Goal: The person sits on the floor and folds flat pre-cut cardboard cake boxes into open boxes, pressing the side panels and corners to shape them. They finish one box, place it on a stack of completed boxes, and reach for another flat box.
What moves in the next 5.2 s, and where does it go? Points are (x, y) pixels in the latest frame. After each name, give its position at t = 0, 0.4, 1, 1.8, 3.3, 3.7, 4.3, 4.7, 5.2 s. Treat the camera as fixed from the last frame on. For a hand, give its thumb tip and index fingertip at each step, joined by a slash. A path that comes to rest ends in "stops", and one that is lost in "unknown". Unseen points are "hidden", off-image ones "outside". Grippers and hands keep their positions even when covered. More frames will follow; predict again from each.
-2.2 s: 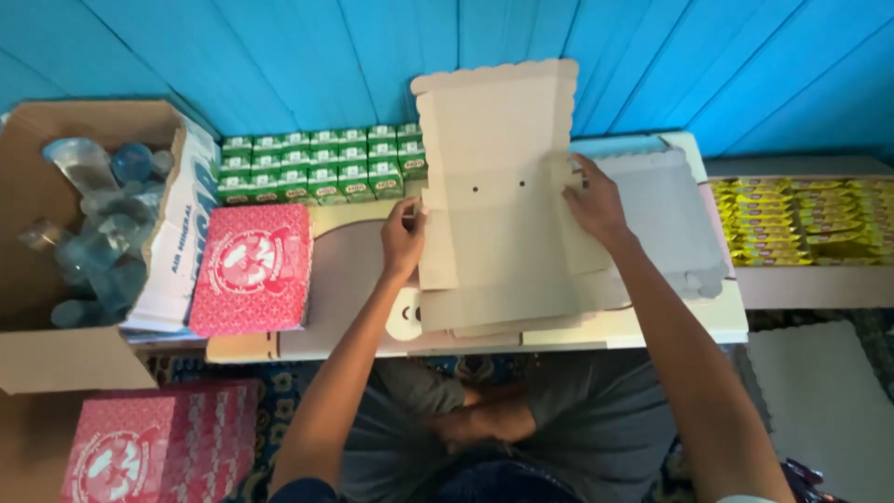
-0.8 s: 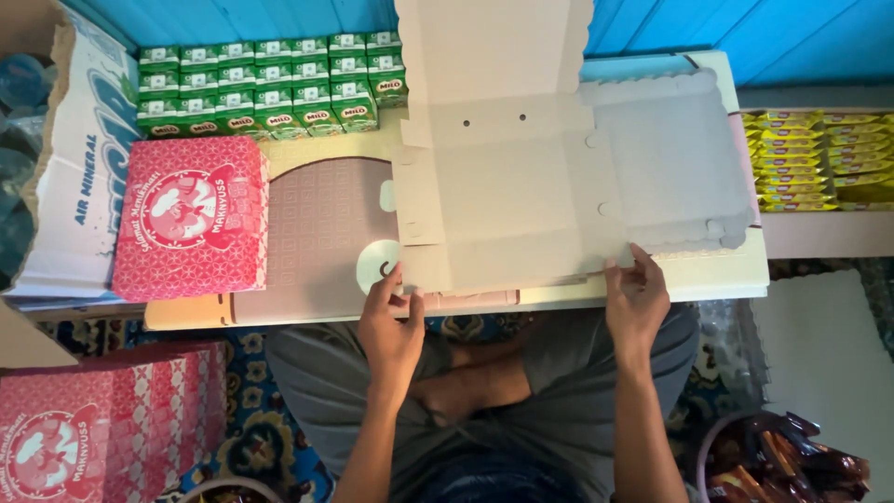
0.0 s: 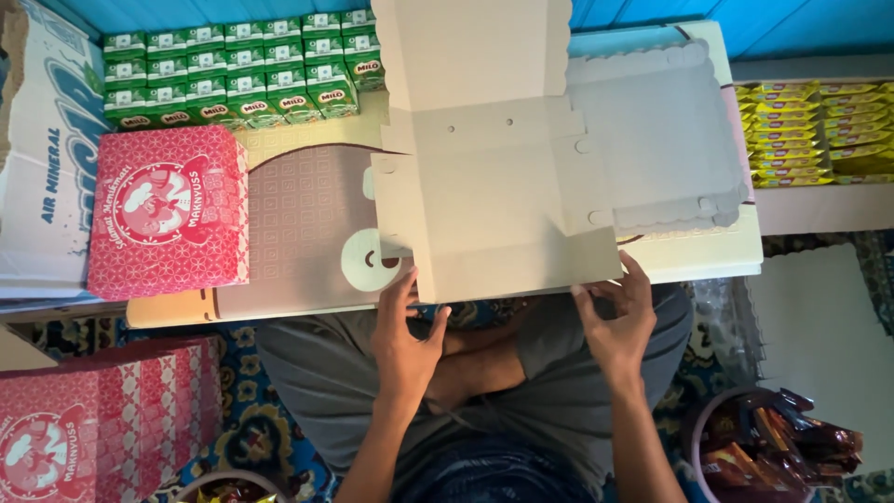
foldable cardboard cake box: (485, 148) (484, 148) (487, 144) (487, 134) (444, 131) (434, 131) (437, 135) stops
left hand: (448, 305)/(414, 264) (446, 299)/(417, 257) (447, 287)/(422, 245) (445, 264)/(424, 236) (440, 247)/(421, 224) (438, 249)/(427, 229) (388, 253)/(382, 235) (411, 243)/(409, 228) (421, 239)/(421, 228)
right hand: (575, 290)/(623, 254) (566, 286)/(618, 240) (576, 274)/(614, 231) (579, 247)/(596, 213) (451, 218)/(450, 213) (429, 221)/(441, 225) (446, 227)/(455, 228) (451, 231)/(460, 237) (450, 231)/(458, 243)

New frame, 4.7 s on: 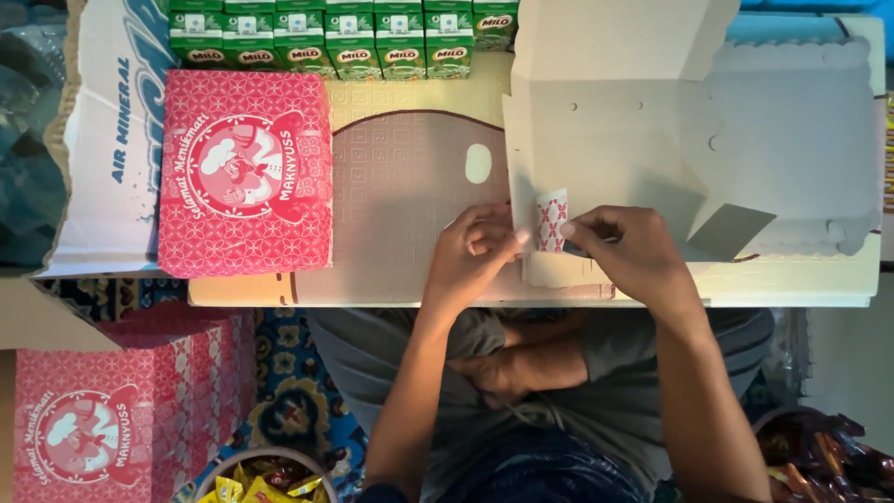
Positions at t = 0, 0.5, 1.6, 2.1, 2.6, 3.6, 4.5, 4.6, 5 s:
foldable cardboard cake box: (612, 126) (607, 128) (601, 138) (597, 140) stops
left hand: (522, 235)/(507, 212) (534, 232)/(521, 214) (535, 241)/(527, 223) (533, 241)/(527, 227) (540, 239)/(529, 229) stops

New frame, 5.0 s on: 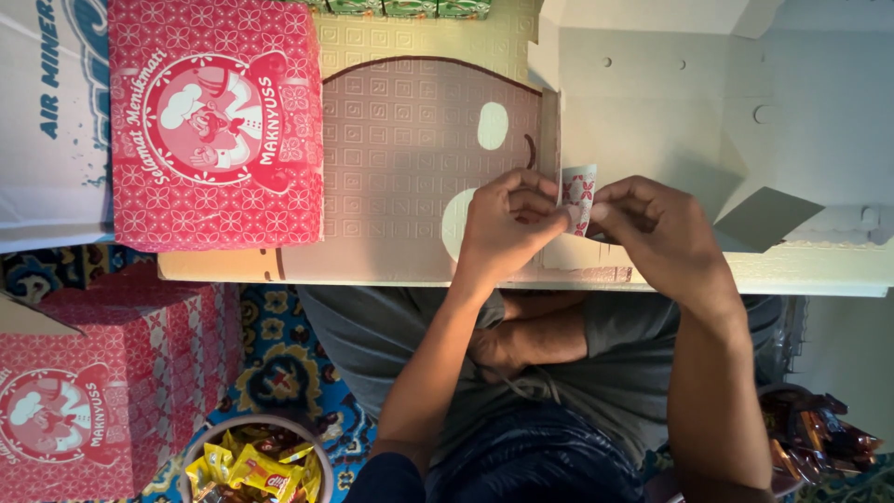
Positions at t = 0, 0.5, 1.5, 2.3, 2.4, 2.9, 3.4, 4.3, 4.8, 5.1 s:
foldable cardboard cake box: (647, 102) (646, 101) (658, 96) (669, 89) (670, 89) (667, 83) (674, 82) (674, 78) (693, 88) (684, 77)
left hand: (568, 217)/(555, 197) (562, 213)/(558, 193) (558, 219)/(559, 193) (577, 222)/(576, 188) (596, 221)/(573, 186) (583, 215)/(571, 190) (583, 222)/(575, 197) (585, 236)/(580, 193) (645, 264)/(550, 166) (651, 244)/(563, 130)
right hand: (598, 207)/(592, 208) (590, 223)/(586, 203) (588, 217)/(585, 194) (596, 207)/(583, 189) (603, 205)/(585, 188) (586, 194)/(571, 183) (582, 199)/(570, 184) (596, 236)/(577, 214) (641, 277)/(680, 237) (612, 340)/(636, 316)

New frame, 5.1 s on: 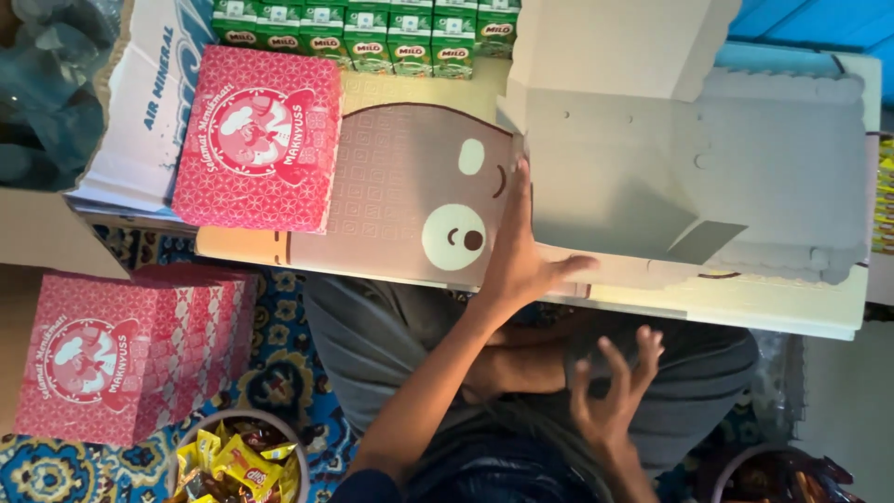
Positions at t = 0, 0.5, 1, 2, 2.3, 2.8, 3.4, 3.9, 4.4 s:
foldable cardboard cake box: (603, 131) (620, 133) (619, 125) (621, 128) (616, 130) (617, 131) (624, 129) (626, 130) (650, 132)
left hand: (596, 262)/(520, 166) (591, 251)/(539, 171) (589, 245)/(519, 160) (591, 247)/(527, 163) (590, 245)/(528, 161) (588, 244)/(530, 166) (591, 247)/(531, 166) (588, 240)/(537, 166) (563, 240)/(516, 173)
right hand: (584, 367)/(602, 341) (556, 355)/(568, 335) (615, 254)/(734, 242) (617, 245)/(716, 230) (618, 251)/(702, 228) (621, 248)/(699, 226) (622, 247)/(701, 230) (621, 248)/(694, 230) (625, 255)/(698, 230)

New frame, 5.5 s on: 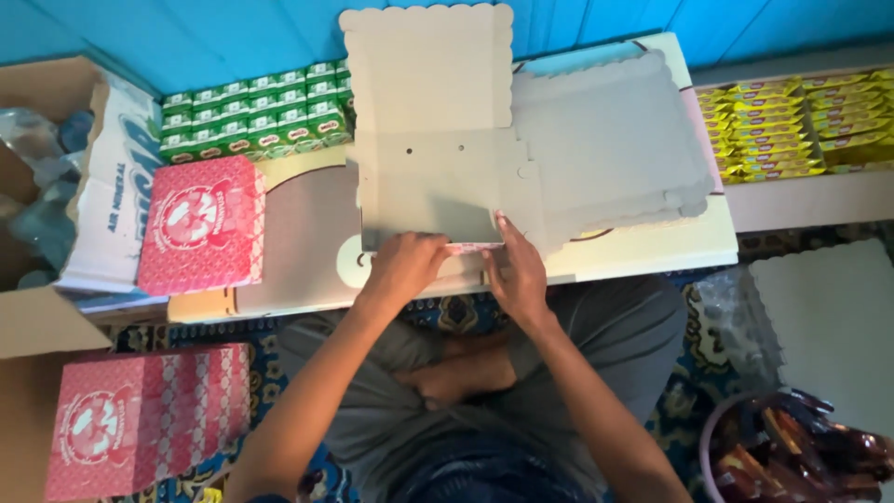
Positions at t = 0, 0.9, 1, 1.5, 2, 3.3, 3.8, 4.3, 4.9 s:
left hand: (447, 253)/(440, 255) (485, 241)/(491, 229) (487, 239)/(490, 227) (484, 232)/(483, 222) (480, 225)/(484, 219) (481, 223)/(476, 207) (477, 224)/(476, 205) (482, 229)/(477, 207) (476, 235)/(476, 213)
right hand: (484, 252)/(500, 217) (485, 260)/(489, 228) (513, 254)/(515, 233) (525, 256)/(534, 245) (514, 245)/(512, 248) (496, 236)/(495, 254) stops

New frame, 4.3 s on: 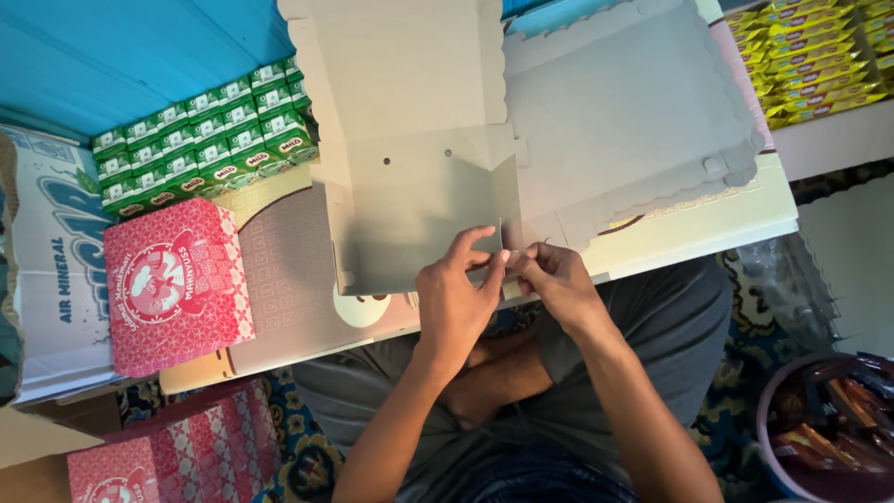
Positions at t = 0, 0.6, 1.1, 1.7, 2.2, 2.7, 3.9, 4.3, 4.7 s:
foldable cardboard cake box: (418, 155) (418, 156) (418, 157) (418, 157) (416, 157) (416, 158) (405, 164) (398, 168) (390, 182)
left hand: (501, 257)/(491, 231) (495, 263)/(490, 234) (495, 265)/(479, 218) (494, 264)/(480, 220) (494, 264)/(482, 220) (495, 265)/(485, 223) (503, 277)/(471, 238) (390, 325)/(337, 291) (425, 323)/(315, 271)
right hand: (512, 257)/(516, 277) (511, 256)/(520, 280) (513, 256)/(520, 280) (513, 263)/(516, 279) (524, 266)/(520, 274) (514, 265)/(511, 278) (493, 287)/(506, 258) (501, 277)/(522, 254) (494, 304)/(553, 215)

